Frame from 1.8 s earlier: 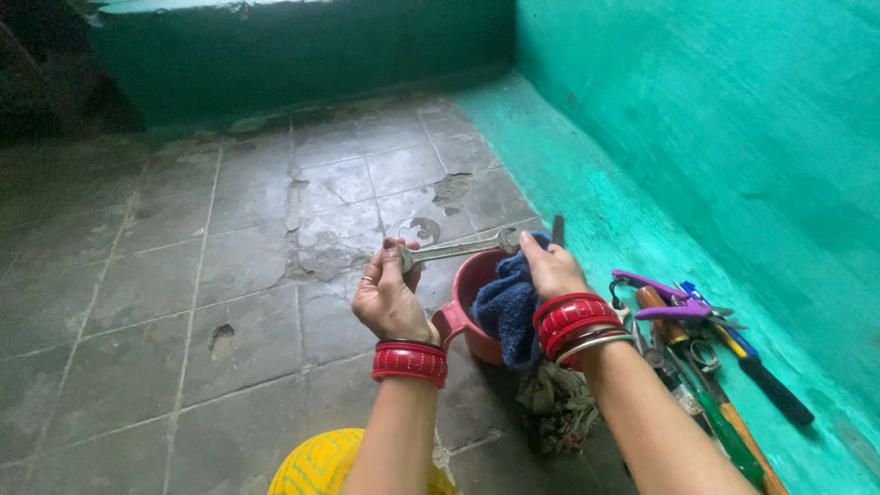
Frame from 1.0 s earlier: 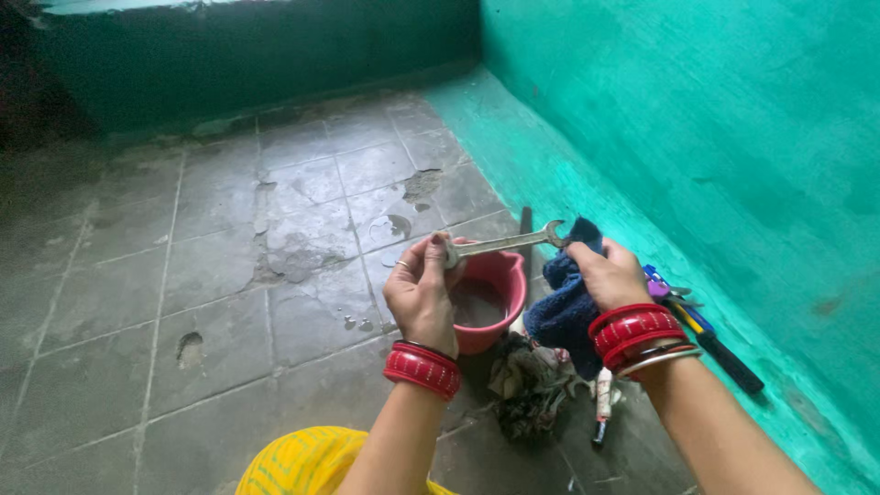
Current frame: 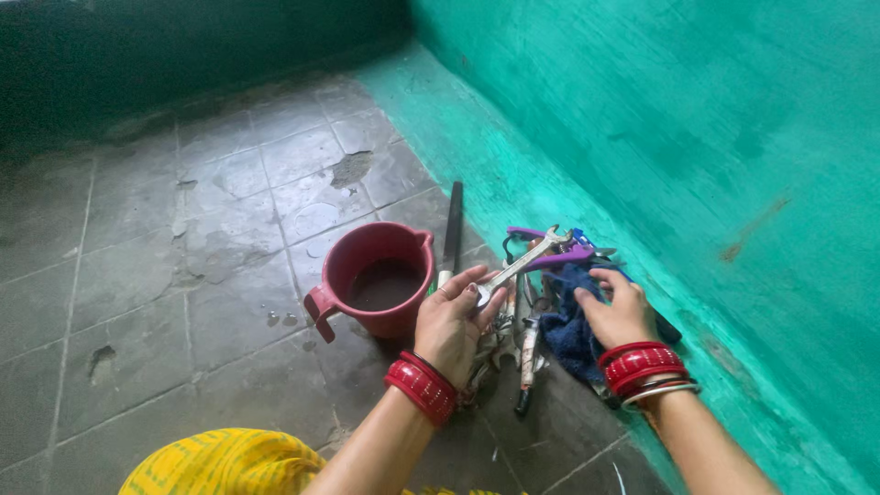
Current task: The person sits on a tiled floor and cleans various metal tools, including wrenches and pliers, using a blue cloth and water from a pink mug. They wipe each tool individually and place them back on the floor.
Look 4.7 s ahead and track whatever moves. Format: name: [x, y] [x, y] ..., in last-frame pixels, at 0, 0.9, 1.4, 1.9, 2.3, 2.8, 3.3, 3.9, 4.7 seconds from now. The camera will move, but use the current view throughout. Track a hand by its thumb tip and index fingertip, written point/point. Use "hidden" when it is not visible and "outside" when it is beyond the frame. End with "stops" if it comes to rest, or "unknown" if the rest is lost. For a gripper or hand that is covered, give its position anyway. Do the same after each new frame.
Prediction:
small silver wrench: [521, 264] [567, 282] hidden hidden hidden hidden [485, 288] [469, 260] [488, 248]
grey patterned rag: [484, 366] [514, 323] [498, 311] [491, 304] [491, 294] [483, 307] [476, 291] [499, 300] [507, 293]
left hand: [473, 289]/[483, 272] [501, 308]/[490, 283] [500, 287]/[505, 278] [473, 267]/[488, 283] [489, 285]/[497, 290] [476, 278]/[498, 283] [480, 277]/[480, 269] [504, 292]/[502, 276] [510, 280]/[513, 265]
right hand: [575, 288]/[596, 271] [566, 283]/[555, 277] [518, 327]/[513, 314] [509, 326]/[502, 281] [507, 311]/[499, 312] [501, 311]/[501, 290] [506, 335]/[505, 292] [524, 329]/[528, 314] [529, 343]/[541, 333]

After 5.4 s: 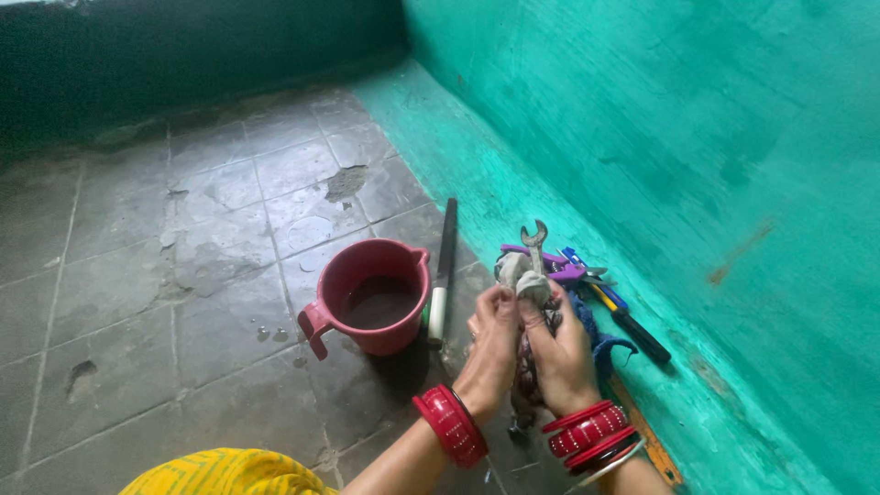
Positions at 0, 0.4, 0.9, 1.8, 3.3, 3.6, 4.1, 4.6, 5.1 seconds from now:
small silver wrench: [538, 269] [503, 276] [475, 280] [438, 256] [470, 276] [480, 256] [471, 257] [526, 270] [533, 331]
grey patterned rag: [528, 302] [522, 314] [531, 346] [565, 317] [526, 324] [527, 312] [512, 325] [521, 305] [571, 285]
left hand: [502, 298]/[502, 292] [471, 271]/[493, 264] [444, 260]/[455, 253] [423, 257]/[435, 249] [481, 279]/[490, 274] [509, 286]/[518, 295] [474, 280]/[490, 277] [497, 292]/[524, 302] [496, 290]/[540, 335]
right hand: [525, 300]/[527, 278] [527, 298]/[528, 275] [534, 305]/[514, 290] [587, 292]/[587, 289] [554, 351]/[538, 302] [534, 330]/[539, 303] [513, 347]/[529, 321] [516, 320]/[521, 286] [571, 319]/[584, 286]

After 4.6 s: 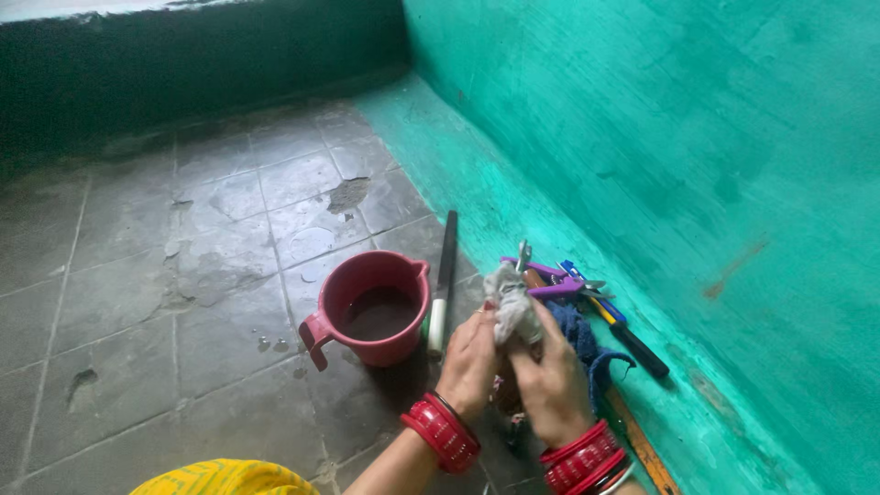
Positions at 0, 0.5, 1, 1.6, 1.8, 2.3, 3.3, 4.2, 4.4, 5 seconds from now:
small silver wrench: [518, 282] [525, 341] [519, 290] [541, 300] [546, 310] [557, 357] [546, 327] [539, 306] [538, 319] [534, 322]
grey patterned rag: [513, 316] [562, 296] [621, 290] [549, 306] [609, 283] [607, 343] [586, 316] [562, 339] [574, 329] [570, 314]
left hand: [490, 303]/[517, 313] [488, 301]/[532, 346] [511, 334]/[511, 294] [516, 349]/[525, 309] [515, 345]/[533, 311] [519, 362]/[543, 348] [508, 341]/[528, 321] [526, 343]/[529, 310] [534, 336]/[536, 306] [505, 332]/[522, 318]
right hand: [508, 330]/[513, 297] [562, 330]/[575, 297] [613, 298]/[647, 274] [562, 347]/[537, 297] [622, 314]/[621, 266] [589, 348]/[602, 356] [597, 340]/[591, 304] [576, 299]/[560, 283] [574, 290]/[568, 289] [577, 335]/[552, 294]

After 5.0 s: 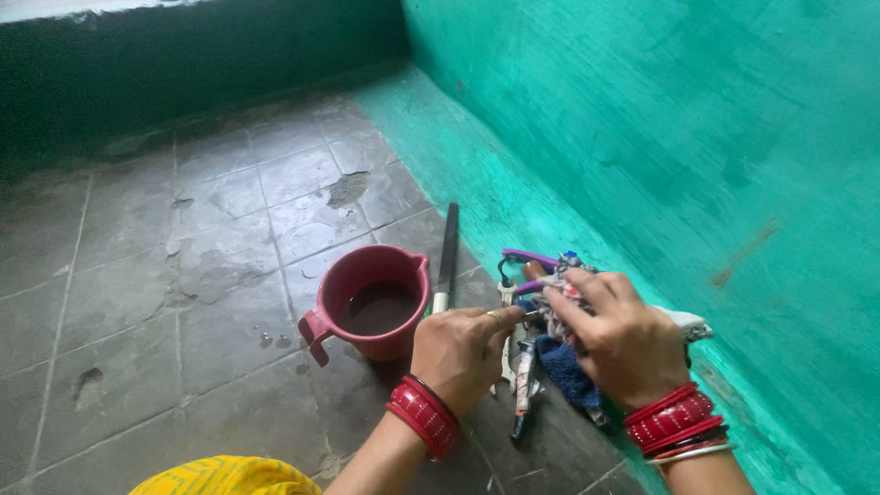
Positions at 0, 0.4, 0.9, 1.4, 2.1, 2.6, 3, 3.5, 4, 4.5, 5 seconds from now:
small silver wrench: [535, 315] [547, 298] [547, 295] [552, 289] [559, 282] [563, 323] [558, 315] [464, 287] [438, 275] [439, 269] [450, 278]
grey patterned rag: [572, 307] [604, 316] [568, 337] [497, 325] [627, 324] [590, 322] [624, 324] [620, 321] [599, 311] [556, 317] [503, 328]
left hand: [505, 325]/[522, 311] [515, 323]/[529, 297] [521, 324]/[530, 317] [491, 283]/[497, 280] [499, 295]/[505, 279] [553, 358]/[565, 324] [526, 347]/[541, 327] [474, 301]/[475, 287] [468, 286]/[445, 283] [483, 299]/[462, 265] [498, 315]/[485, 293]
right hand: [579, 328]/[553, 286] [598, 281]/[594, 263] [558, 293]/[541, 277] [520, 342]/[522, 312] [649, 267]/[643, 269] [602, 281]/[597, 269] [656, 273]/[637, 271] [657, 262]/[636, 261] [637, 261]/[618, 259] [573, 281]/[556, 277] [560, 311]/[559, 300]

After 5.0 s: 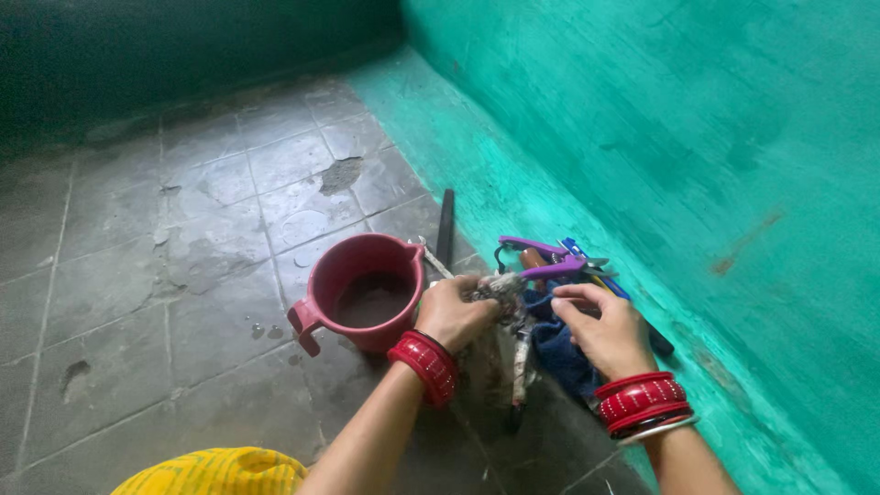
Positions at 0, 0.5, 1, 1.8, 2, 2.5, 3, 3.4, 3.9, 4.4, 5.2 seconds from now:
large rusty wrench: [495, 321] [495, 321] [502, 319] [525, 282] [524, 272] [556, 286] [569, 331] [587, 341] [578, 328] [559, 324] [594, 317]
blue cloth: [562, 346] [562, 346] [554, 331] [628, 291] [645, 300] [650, 300] [581, 311] [617, 332] [625, 283] [600, 300] [621, 304]
grey patterned rag: [492, 323] [466, 400] [550, 410] stops
left hand: [492, 305]/[479, 282] [498, 350]/[497, 352] [512, 345]/[489, 343] [527, 327]/[522, 280] [539, 316]/[535, 270] [533, 334]/[549, 290] [545, 349]/[546, 330] [551, 364]/[560, 344] [552, 355]/[554, 329] [544, 350]/[557, 329] [568, 347]/[577, 316]
right hand: [556, 300]/[556, 289] [550, 356]/[567, 292] [572, 365]/[570, 299] [633, 275]/[636, 268] [655, 273]/[651, 273] [667, 275]/[656, 269] [572, 319]/[570, 278] [644, 301]/[639, 306] [652, 278]/[622, 273] [611, 259]/[605, 268] [648, 246]/[621, 265]

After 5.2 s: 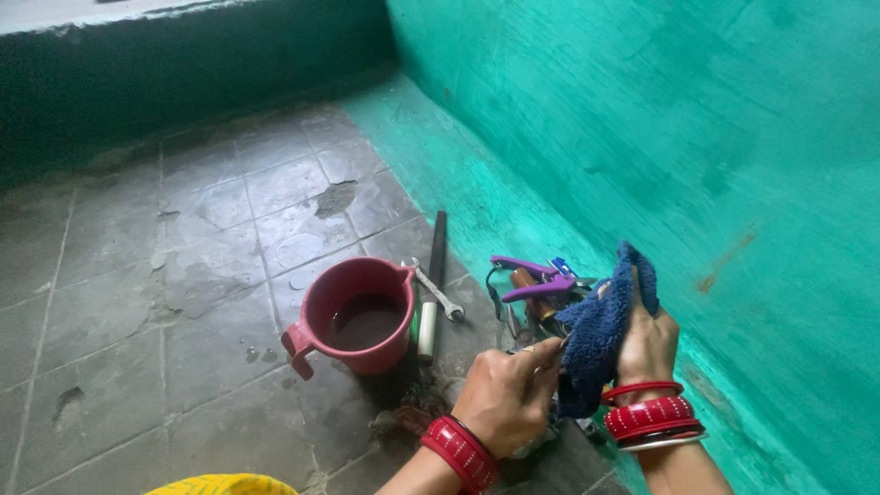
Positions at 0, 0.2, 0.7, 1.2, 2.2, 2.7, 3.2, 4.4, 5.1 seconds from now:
large rusty wrench: [561, 346] [558, 339] [550, 321] [542, 303] [553, 341] [558, 361] hidden [514, 269] [526, 336]
blue cloth: [600, 329] [580, 320] [593, 330] [636, 315] [565, 310] [598, 316] [547, 308] [476, 292] [518, 301]
left hand: [553, 370]/[562, 339] [534, 370]/[542, 344] [544, 380]/[551, 346] [510, 334]/[507, 304] [533, 362]/[535, 326] [559, 376]/[565, 334] [520, 346]/[525, 313] [449, 305]/[480, 293] [486, 315]/[528, 323]
right hand: [629, 269]/[605, 288] [598, 283]/[592, 277] [628, 273]/[598, 288] [702, 284]/[676, 270] [548, 307]/[589, 269] [593, 278]/[635, 265] [546, 298]/[541, 290] [472, 349]/[451, 305] [533, 315]/[524, 277]

